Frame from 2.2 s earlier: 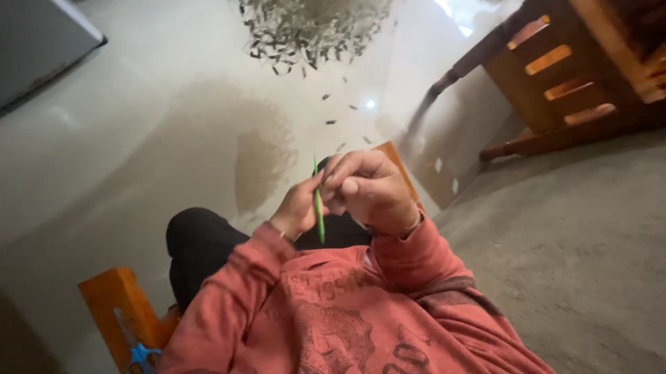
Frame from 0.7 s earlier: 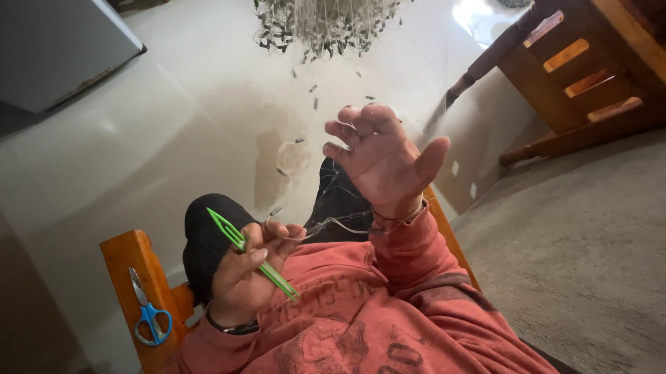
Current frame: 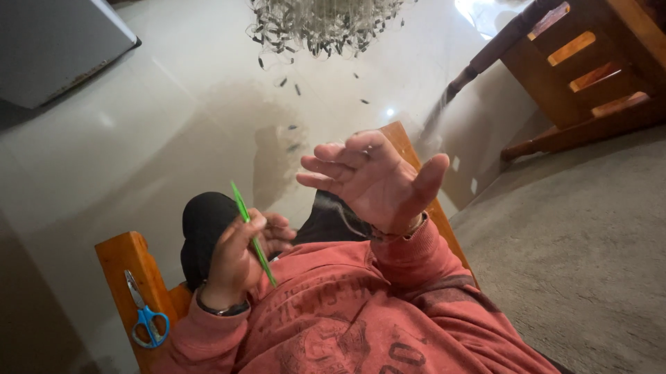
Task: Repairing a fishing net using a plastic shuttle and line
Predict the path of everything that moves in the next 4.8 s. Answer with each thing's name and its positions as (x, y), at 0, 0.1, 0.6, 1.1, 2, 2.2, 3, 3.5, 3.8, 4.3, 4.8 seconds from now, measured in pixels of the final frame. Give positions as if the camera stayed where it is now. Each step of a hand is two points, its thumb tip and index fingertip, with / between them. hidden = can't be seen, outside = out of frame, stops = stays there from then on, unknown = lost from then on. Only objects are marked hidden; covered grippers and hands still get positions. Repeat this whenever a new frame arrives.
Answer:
green plastic netting shuttle: (253, 235) (248, 227) (331, 215) (350, 199) (330, 121) (309, 132) (269, 86) (358, 116) (378, 137) (390, 138) (440, 288)
fishing net with small weights: (325, 29) (326, 30) (315, 24) (316, 21) (330, 14) (328, 14) (330, 15) outside (335, 8) (325, 7) (314, 8)
left hand: (262, 219)/(264, 228) (248, 215)/(255, 226) (372, 211)/(354, 190) (360, 186)/(369, 180) (306, 125)/(329, 108) (293, 147)/(320, 108) (309, 105)/(338, 110) (349, 122)/(375, 117) (372, 158)/(388, 125) (421, 162)/(426, 176) (419, 300)/(434, 307)
right hand: (444, 161)/(352, 148) (441, 161)/(361, 154) (428, 169)/(353, 139) (423, 168)/(373, 142) (461, 156)/(401, 141) (462, 157)/(402, 145) (450, 163)/(395, 151) (448, 164)/(371, 154) (435, 162)/(368, 154) (435, 148)/(366, 140) (432, 136)/(366, 134)

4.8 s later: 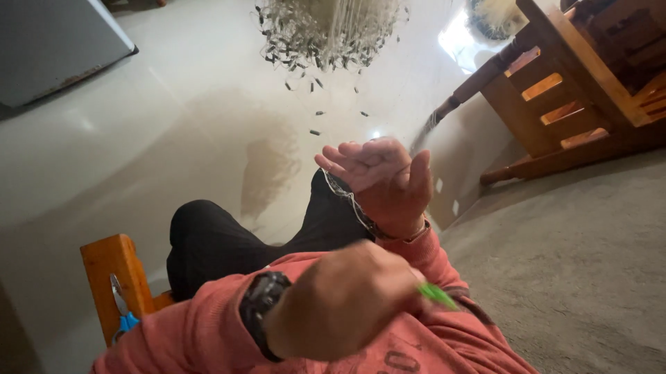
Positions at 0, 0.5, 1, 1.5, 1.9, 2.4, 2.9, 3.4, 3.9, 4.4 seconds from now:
green plastic netting shuttle: (432, 294) (335, 250) (332, 242) (330, 180) (293, 123) (161, 78) (126, 240) (109, 322) (214, 300) (260, 298)
fishing net with small weights: (328, 37) (325, 27) (319, 24) (321, 24) (351, 9) (331, 17) (322, 27) (316, 30) (319, 35) (319, 35)
left hand: (414, 304)/(426, 313) (348, 199)/(342, 181) (347, 184)/(336, 177) (335, 168)/(323, 120) (287, 106)/(252, 19) (91, 90)/(104, 61) unknown
right hand: (425, 156)/(367, 150) (428, 159)/(371, 157) (425, 163)/(370, 163) (430, 162)/(374, 175) (429, 167)/(374, 183) (431, 168)/(372, 171) (433, 171)/(372, 169) (432, 170)/(370, 160) (435, 172)/(370, 166) (436, 172)/(370, 168)

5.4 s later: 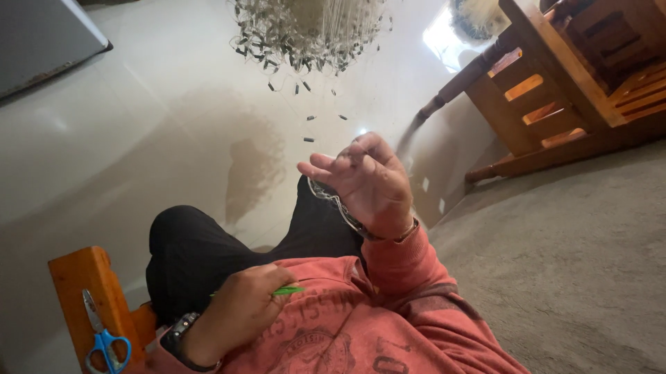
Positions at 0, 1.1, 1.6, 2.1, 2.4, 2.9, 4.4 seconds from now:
green plastic netting shuttle: (283, 291) (294, 226) (254, 223) (310, 252) (293, 248) (232, 261) (239, 240)
fishing net with small weights: (308, 39) (333, 11) (331, 11) (335, 16) (338, 21) (329, 33) (334, 27)
left hand: (284, 296)/(294, 289) (299, 189)/(314, 206) (253, 197)/(264, 201) (309, 215)/(318, 228) (295, 210)/(312, 215) (256, 241)/(269, 246) (252, 238)/(261, 227)
right hand: (363, 163)/(355, 156) (340, 148)/(338, 154) (345, 130)/(345, 122) (307, 76)/(306, 89) (347, 81)/(341, 77) (402, 106)/(394, 98) (396, 134)/(388, 137)

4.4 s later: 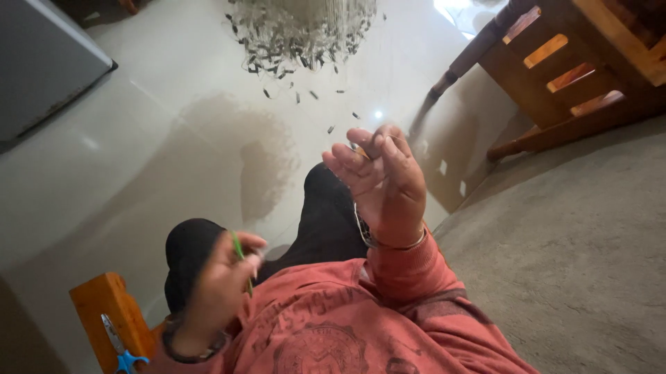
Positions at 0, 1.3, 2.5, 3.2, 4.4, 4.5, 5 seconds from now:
green plastic netting shuttle: (242, 262) (316, 136) (307, 157) (131, 235) (314, 279) (317, 285) (322, 291)
fishing net with small weights: (302, 39) (290, 21) (273, 22) (277, 29) (277, 40) (275, 39) (267, 18)
left hand: (255, 258)/(263, 246) (303, 149)/(307, 139) (304, 168)/(299, 161) (129, 246)/(146, 248) (301, 289)/(318, 275) (304, 288)/(329, 273) (317, 290)/(328, 286)
right hand: (385, 145)/(377, 149) (381, 143)/(375, 145) (362, 150)/(358, 154) (363, 144)/(364, 147) (370, 159)/(363, 152) (365, 159)/(357, 150) (345, 165)/(344, 161)

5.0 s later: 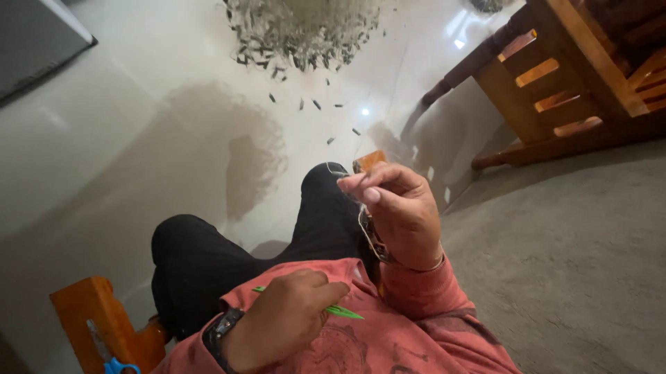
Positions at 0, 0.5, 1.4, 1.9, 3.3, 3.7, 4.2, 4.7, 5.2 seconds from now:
green plastic netting shuttle: (328, 308) (320, 285) (312, 186) (323, 193) (389, 282) (334, 272) (332, 273) (333, 286) (318, 229)
fishing net with small weights: (304, 37) (313, 40) (316, 50) (321, 50) (314, 49) (304, 52) (299, 50) (297, 46) (293, 38)
left hand: (322, 306)/(335, 303) (310, 287)/(329, 271) (317, 196)/(315, 187) (326, 200)/(328, 189) (391, 340)/(395, 333) (326, 247)/(315, 255) (323, 207)/(309, 196) (332, 215)/(317, 211) (293, 168)/(292, 152)
right hand: (368, 191)/(368, 187) (368, 192)/(366, 194) (369, 199)/(369, 198) (370, 206)/(369, 207) (334, 170)/(335, 170) (345, 179)/(345, 179) (345, 180)/(345, 182) (345, 182)/(345, 182) (349, 187)/(351, 184)

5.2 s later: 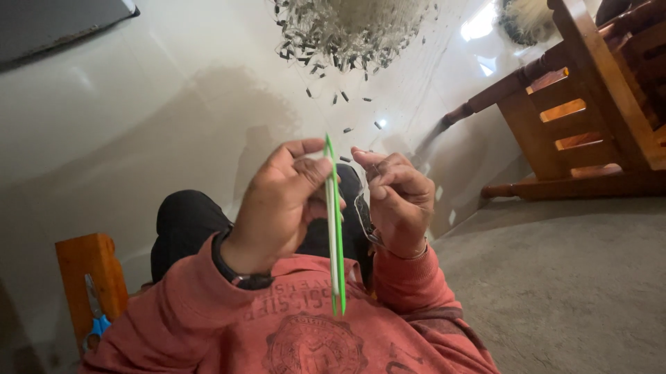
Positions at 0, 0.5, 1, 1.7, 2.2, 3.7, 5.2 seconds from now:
green plastic netting shuttle: (335, 224) (298, 175) (214, 174) (210, 278) (259, 296) (325, 152) (343, 219)
fishing net with small weights: (349, 37) (349, 42) (352, 47) (349, 55) (349, 62) (371, 58) (349, 65)
left hand: (322, 161)/(322, 147) (274, 169)/(272, 159) (209, 192)/(192, 165) (234, 278)/(245, 262) (283, 305)/(288, 309) (415, 201)/(392, 195) (334, 175)/(337, 162)
right hand: (374, 188)/(376, 186) (367, 184)/(367, 185) (365, 179)/(365, 183) (365, 176)/(365, 178) (368, 187)/(367, 189) (374, 197)/(366, 191) (395, 200)/(391, 199)

